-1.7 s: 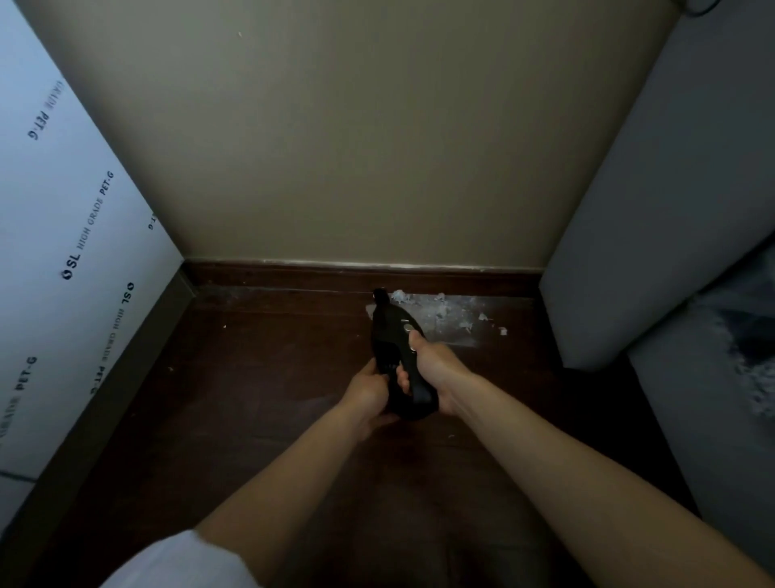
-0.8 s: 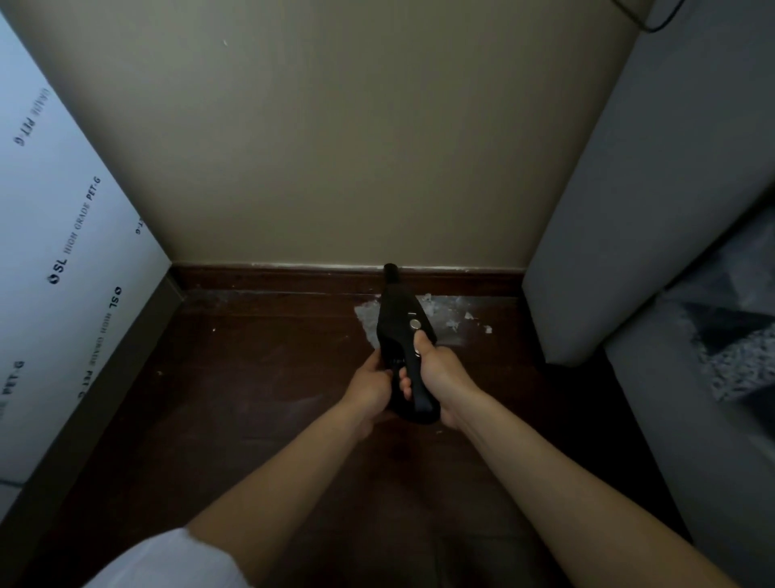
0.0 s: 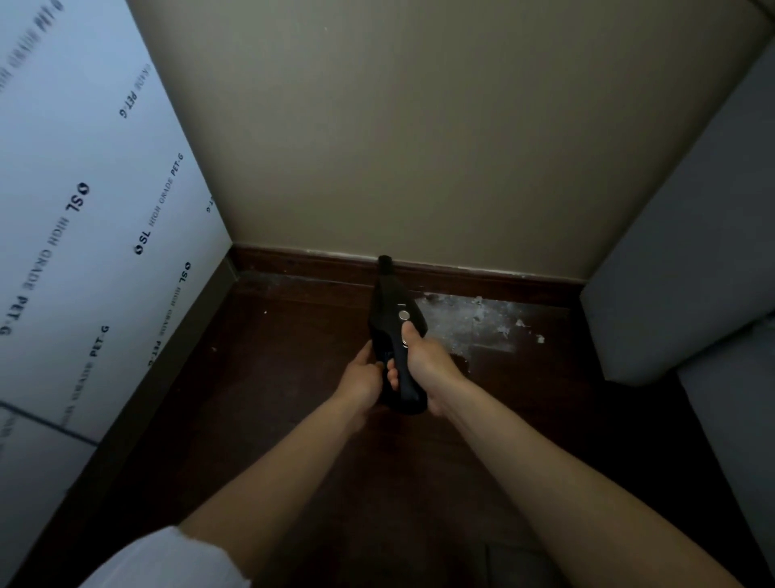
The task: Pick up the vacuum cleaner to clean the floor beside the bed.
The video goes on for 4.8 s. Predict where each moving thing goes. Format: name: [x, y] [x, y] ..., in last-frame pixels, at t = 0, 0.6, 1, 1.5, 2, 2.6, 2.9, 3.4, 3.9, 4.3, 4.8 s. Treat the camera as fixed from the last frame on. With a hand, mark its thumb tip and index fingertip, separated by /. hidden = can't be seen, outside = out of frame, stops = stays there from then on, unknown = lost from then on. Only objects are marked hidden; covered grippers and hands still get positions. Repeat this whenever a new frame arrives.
black handheld vacuum cleaner: [395, 326] [340, 317] [316, 312] [271, 326] [334, 334] [455, 346] [488, 351] [534, 358] [556, 369] [587, 419] [545, 409]
left hand: [383, 370]/[378, 337] [330, 359]/[325, 330] [306, 356]/[302, 328] [268, 366]/[261, 340] [327, 373]/[321, 350] [446, 387]/[437, 357] [477, 392]/[468, 361] [518, 395]/[515, 364] [539, 408]/[532, 375] [564, 454]/[552, 419] [529, 453]/[519, 413]
right hand: [406, 322]/[386, 355] [346, 311]/[336, 342] [321, 306]/[309, 338] [278, 312]/[278, 340] [343, 325]/[339, 350] [471, 340]/[453, 369] [504, 346]/[484, 374] [553, 355]/[527, 381] [575, 366]/[548, 391] [611, 418]/[579, 446] [569, 409]/[539, 438]

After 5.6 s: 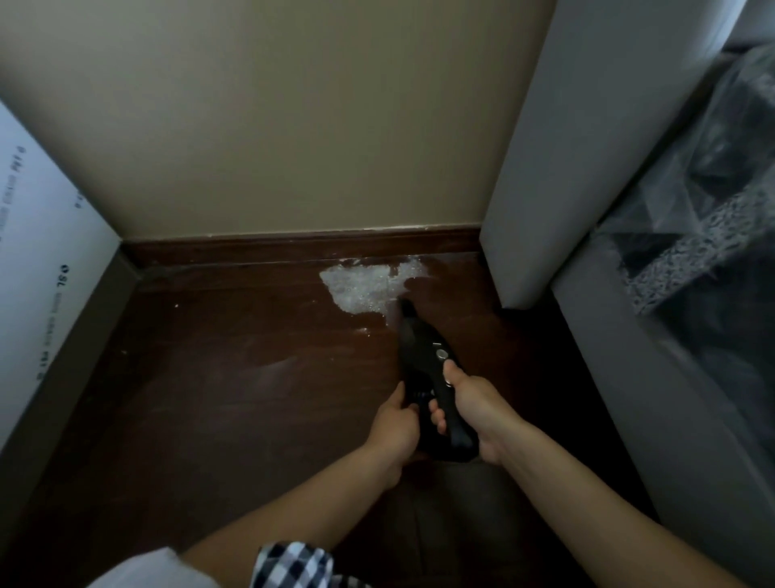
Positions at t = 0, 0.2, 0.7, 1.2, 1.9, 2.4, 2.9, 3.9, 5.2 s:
black handheld vacuum cleaner: [426, 367] [427, 373] [395, 376] [366, 344] [345, 311] [355, 307] [411, 294] [403, 283] [350, 303]
left hand: [418, 408]/[407, 376] [426, 417]/[418, 384] [395, 415]/[403, 388] [367, 381]/[359, 356] [340, 343]/[341, 322] [348, 340]/[351, 317] [394, 324]/[396, 298] [389, 319]/[388, 289] [341, 342]/[338, 315]
right hand: [444, 362]/[424, 398] [447, 365]/[432, 403] [420, 361]/[405, 400] [387, 329]/[372, 366] [360, 298]/[345, 329] [369, 295]/[355, 324] [424, 290]/[402, 317] [415, 280]/[396, 306] [363, 298]/[351, 326]

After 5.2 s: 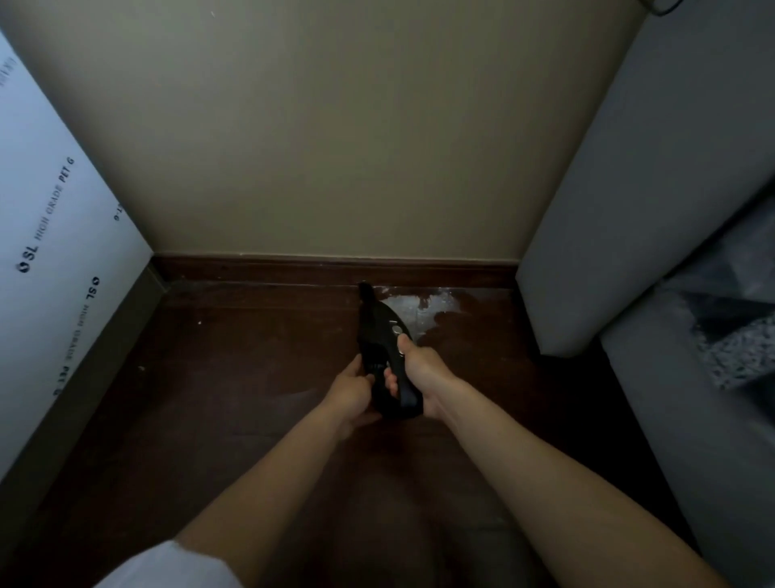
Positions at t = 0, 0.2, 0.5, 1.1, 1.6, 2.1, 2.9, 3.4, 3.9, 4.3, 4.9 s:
black handheld vacuum cleaner: [384, 339] [397, 342] [428, 341] [479, 360] [474, 386] [465, 425] [440, 433] [413, 396] [392, 362] [396, 354] [441, 348]
left hand: [371, 381]/[369, 350] [384, 383]/[379, 353] [415, 378]/[411, 350] [463, 398]/[462, 366] [458, 426]/[452, 388] [456, 479]/[445, 430] [433, 483]/[429, 438] [411, 442]/[396, 403] [392, 402]/[383, 369] [388, 390]/[383, 362] [429, 385]/[425, 355]
right hand: [400, 337]/[383, 365] [413, 338]/[397, 365] [445, 336]/[428, 359] [497, 358]/[476, 384] [497, 382]/[474, 417] [490, 423]/[471, 465] [469, 427]/[447, 470] [434, 385]/[416, 428] [411, 350]/[394, 384] [413, 342]/[394, 375] [459, 339]/[438, 367]

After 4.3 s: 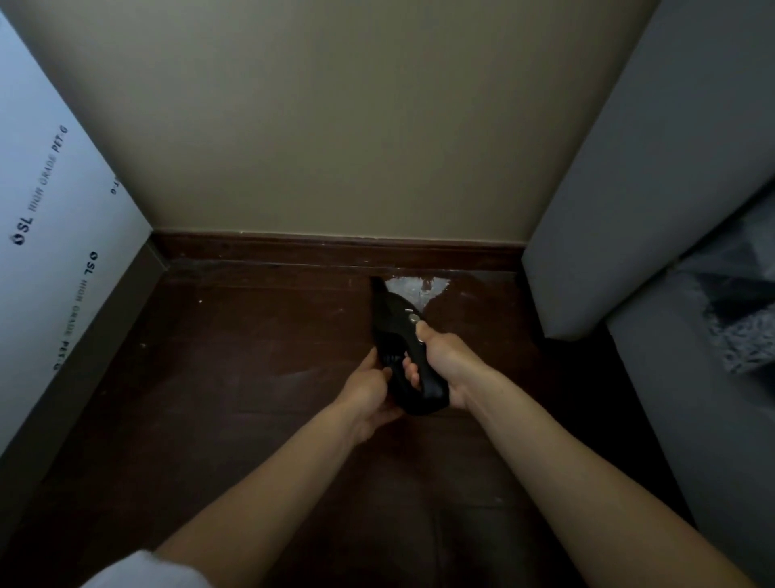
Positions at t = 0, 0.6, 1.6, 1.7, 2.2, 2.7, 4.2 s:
black handheld vacuum cleaner: [398, 333] [445, 329] [459, 363] [457, 369] [448, 395] [428, 375] [456, 339]
left hand: [390, 370]/[385, 342] [432, 366]/[428, 335] [443, 408]/[436, 371] [440, 413]/[434, 377] [433, 443]/[430, 401] [415, 420]/[409, 382] [441, 376]/[436, 347]
right hand: [416, 322]/[396, 355] [464, 320]/[441, 348] [481, 360]/[461, 392] [480, 366]/[459, 399] [471, 389]/[451, 426] [452, 364]/[434, 402] [477, 333]/[455, 359]

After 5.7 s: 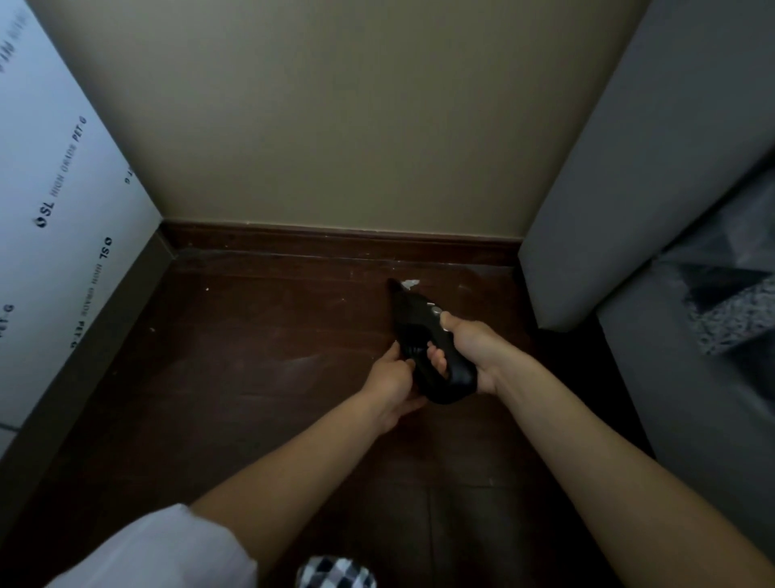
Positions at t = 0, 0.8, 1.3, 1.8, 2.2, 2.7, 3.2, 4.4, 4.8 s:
black handheld vacuum cleaner: [420, 329] [434, 334] [479, 337] [463, 306] [483, 306] [446, 309] [379, 305] [215, 322] [184, 272]
left hand: [413, 364]/[407, 336] [425, 370]/[417, 343] [457, 366]/[458, 342] [444, 333]/[449, 313] [472, 342]/[469, 317] [441, 351]/[444, 329] [371, 352]/[372, 329] [225, 368]/[221, 351] [179, 334]/[180, 314]
right hand: [438, 314]/[421, 345] [453, 325]/[436, 355] [498, 328]/[472, 351] [478, 297]/[461, 318] [494, 299]/[478, 321] [457, 302]/[445, 324] [390, 296]/[378, 322] [221, 311]/[227, 341] [189, 257]/[200, 299]

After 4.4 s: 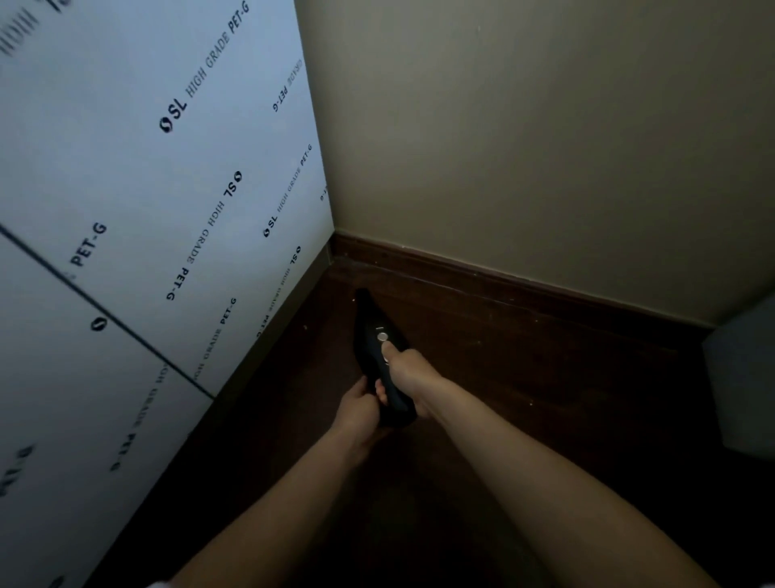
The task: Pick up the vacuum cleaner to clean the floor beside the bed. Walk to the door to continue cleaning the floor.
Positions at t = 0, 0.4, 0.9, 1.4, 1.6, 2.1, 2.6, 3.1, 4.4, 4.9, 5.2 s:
black handheld vacuum cleaner: [378, 349] [392, 318] hidden hidden hidden hidden hidden hidden hidden hidden hidden
left hand: [381, 398]/[374, 375] [387, 382]/[375, 353] unknown
right hand: [388, 342]/[384, 370] [406, 309]/[399, 345] unknown

